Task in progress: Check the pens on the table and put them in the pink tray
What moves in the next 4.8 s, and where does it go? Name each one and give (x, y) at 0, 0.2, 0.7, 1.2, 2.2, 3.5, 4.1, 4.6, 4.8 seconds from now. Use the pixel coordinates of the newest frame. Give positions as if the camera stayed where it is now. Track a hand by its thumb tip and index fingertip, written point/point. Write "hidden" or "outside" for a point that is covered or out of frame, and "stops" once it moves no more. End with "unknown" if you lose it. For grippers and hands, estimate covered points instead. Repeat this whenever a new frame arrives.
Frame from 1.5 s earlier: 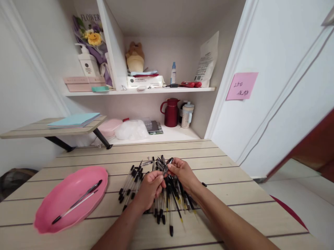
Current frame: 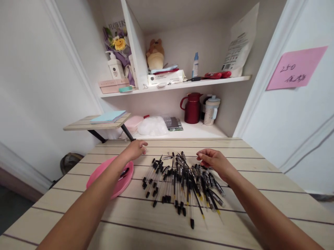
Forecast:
left hand: (146, 150)/(149, 146) (156, 152)/(159, 150) (169, 151)/(168, 148) (169, 160)/(168, 159) (161, 155)/(158, 158) (164, 152)/(162, 150) (159, 148)/(156, 147) stops
right hand: (199, 155)/(199, 156) (197, 156)/(198, 157) (198, 158)/(198, 159) (197, 160)/(198, 162) (216, 161)/(218, 164) (193, 178)/(192, 176) stops

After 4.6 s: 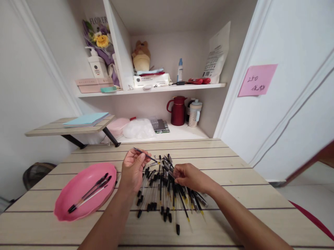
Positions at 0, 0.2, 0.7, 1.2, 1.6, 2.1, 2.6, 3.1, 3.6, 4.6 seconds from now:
clear pen with black ends: hidden hidden hidden hidden hidden (152, 169) (152, 174) (140, 173) (141, 174) (157, 175)
thin black ink refill: (146, 155) (146, 155) (146, 155) (147, 156) (147, 156) (165, 167) hidden hidden hidden hidden
left hand: (145, 155)/(141, 153) (145, 154)/(140, 153) (145, 155)/(141, 153) (145, 155)/(141, 152) (145, 156)/(142, 153) (160, 166)/(159, 155) (154, 168)/(157, 170) (142, 166)/(145, 169) (143, 168)/(145, 172) (157, 178)/(160, 185)
right hand: (179, 182)/(178, 181) (179, 182)/(178, 181) (179, 182)/(178, 181) (179, 181)/(178, 180) (179, 181)/(178, 180) (173, 180)/(173, 179) (171, 170)/(172, 173) (160, 153)/(159, 154) (155, 157)/(153, 158) (161, 160)/(160, 159)

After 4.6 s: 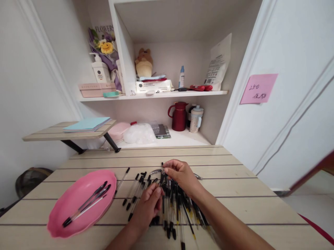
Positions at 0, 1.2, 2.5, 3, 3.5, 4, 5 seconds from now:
clear pen with black ends: (160, 185) (160, 185) (160, 186) (160, 186) (160, 186) (149, 183) (159, 188)
left hand: (161, 188)/(164, 196) (163, 189)/(164, 196) (162, 189)/(163, 196) (162, 190)/(163, 196) (162, 189)/(162, 196) (152, 181)/(155, 183) (163, 190)/(166, 193)
right hand: (165, 169)/(164, 168) (164, 174)/(162, 172) (164, 175)/(162, 174) (164, 175)/(166, 176) (164, 174)/(163, 173) (189, 167)/(190, 170) (174, 162)/(172, 159)

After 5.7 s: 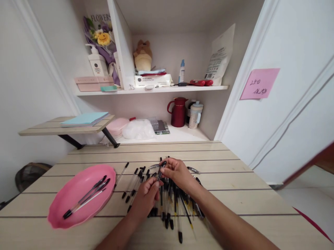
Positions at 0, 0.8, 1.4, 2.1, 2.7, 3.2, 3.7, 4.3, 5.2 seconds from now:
clear pen with black ends: (157, 178) (104, 172) (95, 182) (84, 195) stops
clear and black pen cap: (163, 166) (121, 161) (109, 170) (95, 180) stops
clear pen with black ends: (122, 174) (122, 174) (124, 171) (154, 174) (163, 187) (164, 188) (160, 182) (162, 187) (164, 189)
left hand: (160, 182)/(162, 184) (110, 172)/(114, 168) (117, 175)/(120, 173) (156, 173)/(156, 168) (165, 187)/(167, 179) (166, 189)/(167, 181) (163, 182)/(164, 175) (164, 185)/(167, 179) (167, 189)/(171, 185)
right hand: (160, 170)/(160, 166) (172, 158)/(171, 159) (178, 154)/(178, 156) (187, 163)/(186, 165) (178, 169)/(179, 174) (164, 166)/(168, 170) (170, 161)/(170, 165) (197, 189)/(197, 192) (184, 150)/(182, 146)

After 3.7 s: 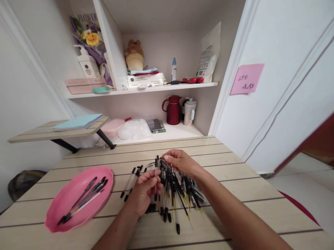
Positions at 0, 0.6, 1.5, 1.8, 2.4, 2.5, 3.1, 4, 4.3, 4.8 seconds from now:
clear pen with black ends: (156, 179) (158, 184) (160, 185) (162, 184) (163, 185) (163, 185) (161, 182) (159, 182) (158, 180) (160, 182)
thin black ink refill: hidden hidden (177, 149) (182, 146) (180, 148) (180, 148) (165, 169) hidden hidden hidden
left hand: (159, 179)/(160, 172) (160, 181)/(163, 176) (163, 185)/(167, 181) (163, 186)/(167, 182) (165, 187)/(168, 182) (165, 186)/(168, 181) (163, 183)/(165, 177) (160, 182)/(161, 175) (159, 181)/(159, 174) (163, 184)/(164, 177)
right hand: (165, 158)/(165, 162) (192, 183)/(193, 186) (177, 146)/(176, 143) (182, 143)/(181, 141) (180, 146)/(178, 145) (180, 146)/(179, 145) (167, 161)/(167, 162) (183, 176)/(181, 175) (180, 177)/(178, 176) (174, 159)/(172, 159)

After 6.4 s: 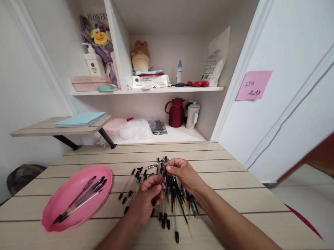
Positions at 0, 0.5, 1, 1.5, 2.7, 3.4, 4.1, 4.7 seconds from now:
clear pen with black ends: (161, 183) (161, 183) (161, 184) (159, 185) (162, 190) (159, 185) (158, 181) (81, 189)
clear and black pen cap: hidden hidden hidden hidden (175, 157) (166, 166) (166, 168) (93, 178)
left hand: (162, 186)/(162, 179) (162, 185)/(163, 179) (163, 187)/(163, 180) (160, 184)/(162, 179) (163, 186)/(165, 181) (162, 185)/(162, 179) (161, 183)/(163, 179) (83, 187)/(80, 190)
right hand: (167, 168)/(168, 168) (167, 168)/(166, 166) (168, 168)/(168, 168) (184, 167)/(185, 169) (177, 156)/(177, 156) (164, 169)/(169, 173) (161, 173)/(167, 175) (174, 162)/(176, 165)

